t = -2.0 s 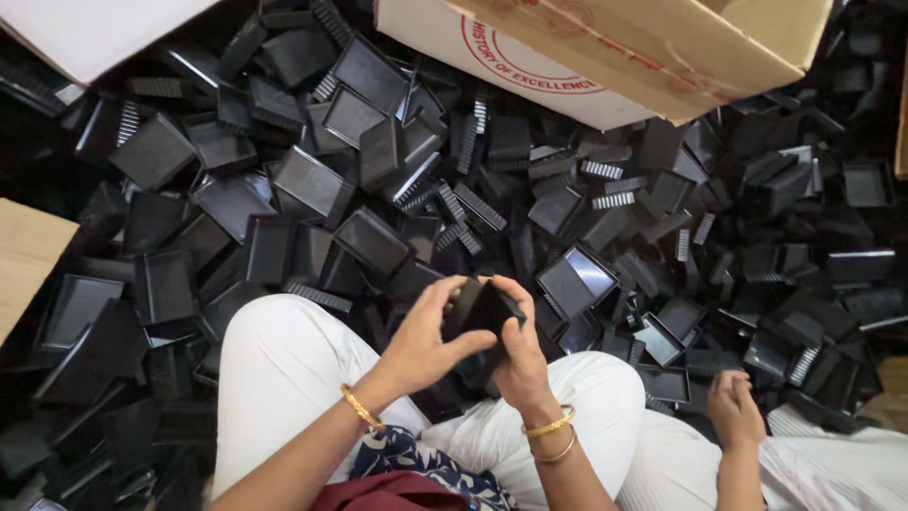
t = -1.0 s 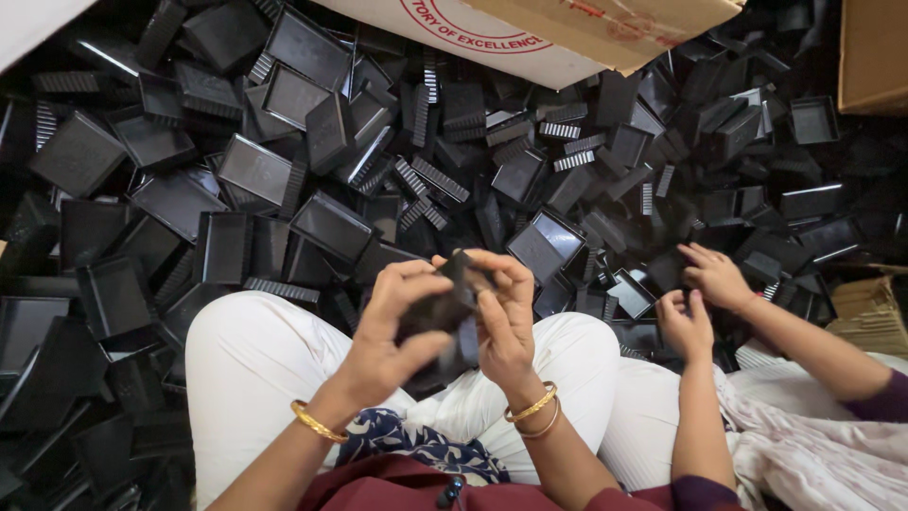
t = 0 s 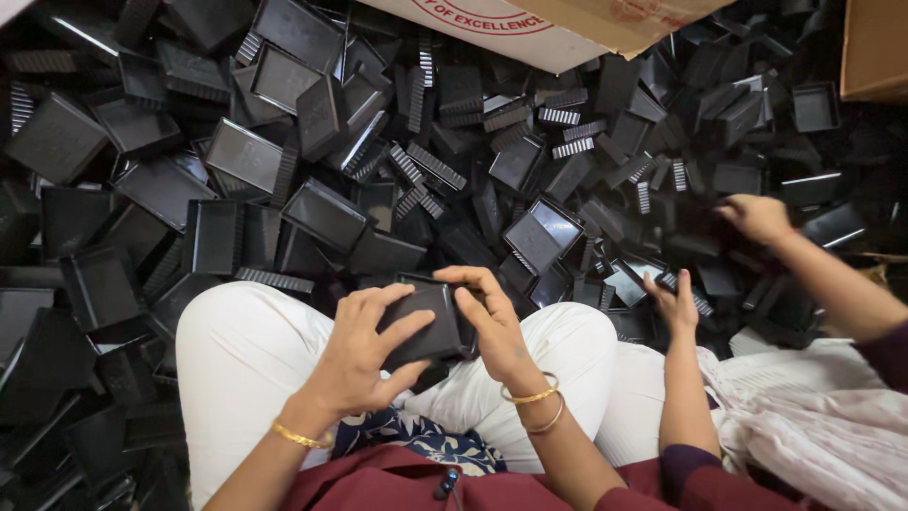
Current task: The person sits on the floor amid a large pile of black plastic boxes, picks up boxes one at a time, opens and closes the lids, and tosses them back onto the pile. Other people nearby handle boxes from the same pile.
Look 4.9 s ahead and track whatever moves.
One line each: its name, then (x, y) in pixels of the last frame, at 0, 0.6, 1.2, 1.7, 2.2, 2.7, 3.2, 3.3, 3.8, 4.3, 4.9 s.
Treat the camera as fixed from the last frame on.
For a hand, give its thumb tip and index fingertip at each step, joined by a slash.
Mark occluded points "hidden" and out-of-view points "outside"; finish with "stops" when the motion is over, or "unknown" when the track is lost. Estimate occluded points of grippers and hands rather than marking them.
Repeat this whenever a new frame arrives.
black plastic box lid: (423, 321) (419, 332) (424, 294) hidden hidden hidden hidden hidden hidden hidden hidden
black ribbed box half: (443, 335) (444, 332) (430, 309) hidden hidden hidden hidden hidden hidden hidden hidden
black plastic box lid: (325, 214) (325, 214) (325, 214) (326, 219) (313, 196) (391, 286) (418, 282) (421, 285) (434, 287) (422, 240) hidden
black ribbed box half: (386, 254) (386, 254) (386, 254) (386, 254) (359, 258) (440, 292) (442, 282) (444, 285) (449, 286) (427, 246) hidden
left hand: (418, 363)/(419, 309) (422, 376)/(424, 322) (387, 328)/(383, 291) (326, 241)/(349, 196) (312, 218)/(316, 172) (406, 260)/(368, 214) (426, 295)/(416, 243) (428, 298)/(420, 246) (446, 319)/(437, 254) (413, 279)/(392, 242) (229, 234)/(214, 212)
right hand: (460, 297)/(448, 278) (448, 377)/(442, 282) (452, 324)/(457, 247) outside (354, 277)/(366, 230) (446, 254)/(421, 239) (452, 281)/(441, 234) (455, 287)/(442, 239) (451, 299)/(449, 251) (470, 240)/(459, 208) outside

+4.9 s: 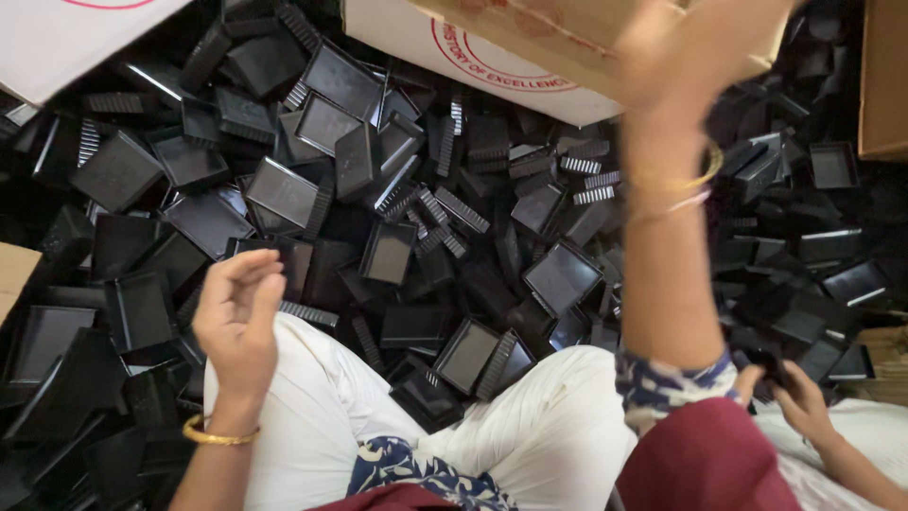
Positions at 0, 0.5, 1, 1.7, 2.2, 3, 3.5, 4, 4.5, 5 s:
black plastic box lid: (284, 192) (288, 196) (275, 178) (432, 328) (477, 422) (479, 481) (500, 404) hidden hidden hidden
black ribbed box half: (397, 185) (397, 185) (390, 194) (454, 328) (492, 418) (484, 481) (497, 400) hidden hidden hidden
black plastic box half: hidden hidden hidden (374, 265) (374, 265) (374, 265) (374, 265) (374, 265) (391, 273) (463, 290)
black ribbed box half: hidden hidden hidden (324, 212) (324, 212) (324, 212) (324, 212) (324, 212) (324, 212) (344, 191)
left hand: (276, 277)/(264, 255) (272, 217)/(295, 166) (299, 203)/(255, 160) (443, 368)/(422, 312) (492, 470)/(483, 417) outside (434, 426)/(422, 390) (378, 362)/(373, 347) (364, 323)/(361, 314) (379, 216)/(354, 187)
right hand: (647, 9)/outside (390, 235)/(405, 189) (379, 221)/(403, 179) (461, 313)/(467, 296) (545, 387)/(495, 378) (536, 427)/(488, 426) (547, 433)/(561, 425) unknown

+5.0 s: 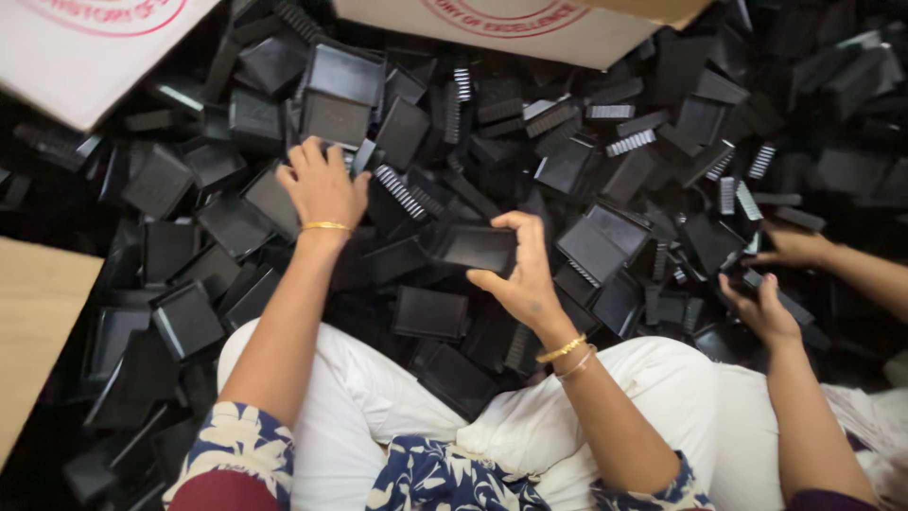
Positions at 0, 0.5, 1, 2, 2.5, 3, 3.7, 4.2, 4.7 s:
black plastic box half: (475, 247) (475, 247) (469, 251) (443, 253) (443, 227) hidden hidden hidden hidden
black ribbed box half: (349, 163) (380, 180) (428, 254) (439, 245) (438, 219) hidden hidden hidden hidden
black plastic box half: (431, 312) (431, 312) (431, 312) (431, 312) (431, 312) (423, 315) (426, 294) (440, 285) (452, 296)
black plastic box lid: hidden hidden hidden hidden hidden hidden (214, 194) (417, 282) (434, 290)
left hand: (373, 173)/(341, 143) (402, 208)/(381, 186) (450, 291)/(442, 244) (440, 274)/(422, 235) (431, 228)/(426, 198) unknown
right hand: (474, 273)/(497, 224) (473, 264)/(495, 215) (471, 284)/(479, 219) (467, 270)/(486, 205) (462, 276)/(479, 238) (442, 354)/(428, 290) (425, 319)/(438, 250) (443, 305)/(443, 245) (455, 304)/(453, 238)

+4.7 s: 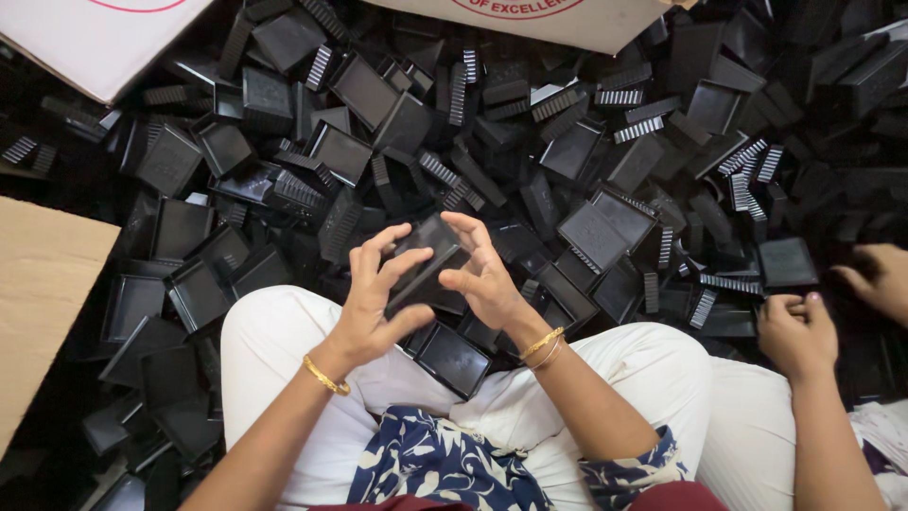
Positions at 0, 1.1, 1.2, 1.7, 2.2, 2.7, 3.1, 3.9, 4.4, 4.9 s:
black ribbed box half: hidden (454, 251) (441, 252) (418, 280) (425, 256) (424, 261) (428, 256) (447, 246) (479, 231) (465, 242)
left hand: (426, 309)/(419, 255) (309, 48)/(309, 34) (282, 113)/(275, 102) (245, 209)/(241, 200) (262, 198)/(261, 171) (270, 191)/(266, 179) (321, 139)/(301, 114) (421, 210)/(418, 196) (302, 215)/(294, 203) (191, 280)/(186, 274)
right hand: (441, 277)/(444, 215) (432, 292)/(427, 255) (436, 288)/(434, 264) (441, 305)/(445, 287) (426, 289)/(430, 251) (423, 290)/(426, 246) (420, 281)/(433, 225) (433, 259)/(453, 210) (495, 211)/(513, 185) (478, 216)/(499, 188)

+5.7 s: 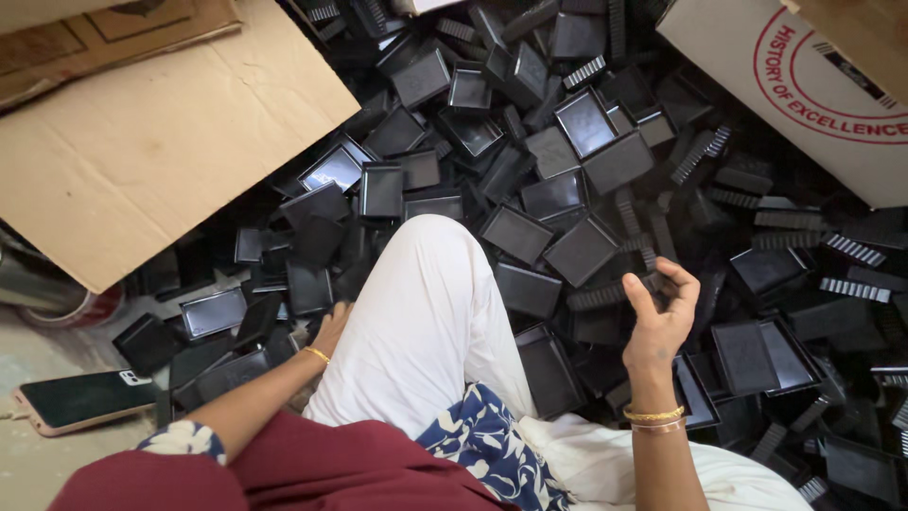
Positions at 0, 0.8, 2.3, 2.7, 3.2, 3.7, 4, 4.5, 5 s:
black ribbed box half: (613, 292) (602, 285) (595, 289) (594, 301) (578, 300) hidden hidden hidden hidden
glossy black box half: hidden hidden (573, 252) (573, 252) (573, 252) (573, 252) (573, 252) (598, 251) (558, 246)
left hand: (379, 341)/(382, 309) (477, 180)/(481, 139) (557, 326)/(577, 262) (569, 348)/(598, 290) (531, 304)/(545, 268) (329, 206)/(307, 182) (356, 186)/(347, 183) (357, 163)/(347, 151) (345, 197)/(312, 173)
right hand: (626, 280)/(658, 265) (615, 276)/(650, 259) (587, 321)/(604, 273) (604, 323)/(631, 275) (595, 311)/(600, 282) unknown

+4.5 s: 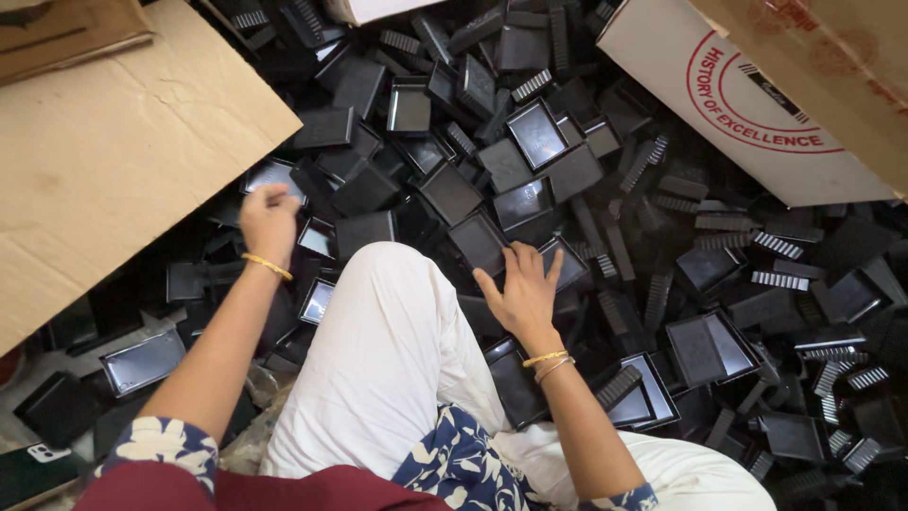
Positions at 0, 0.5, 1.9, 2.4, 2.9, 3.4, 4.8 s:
glossy black box half: (559, 265) (523, 266) (567, 269) (621, 271) (587, 308) (596, 314) hidden
black plastic box lid: hidden hidden hidden (499, 252) (541, 281) (571, 310) hidden
black plastic box half: hidden (272, 217) (306, 178) (457, 197) hidden hidden hidden
left hand: (305, 188)/(292, 175) (292, 223)/(252, 198) (320, 197)/(304, 173) (484, 278)/(489, 248) (540, 302)/(544, 257) (572, 352)/(590, 305) unknown
right hand: (478, 276)/(509, 250) (526, 302)/(550, 271) (571, 309)/(598, 282) (617, 310)/(652, 287) (585, 331)/(615, 280) (586, 351)/(620, 286) (537, 336)/(541, 303)

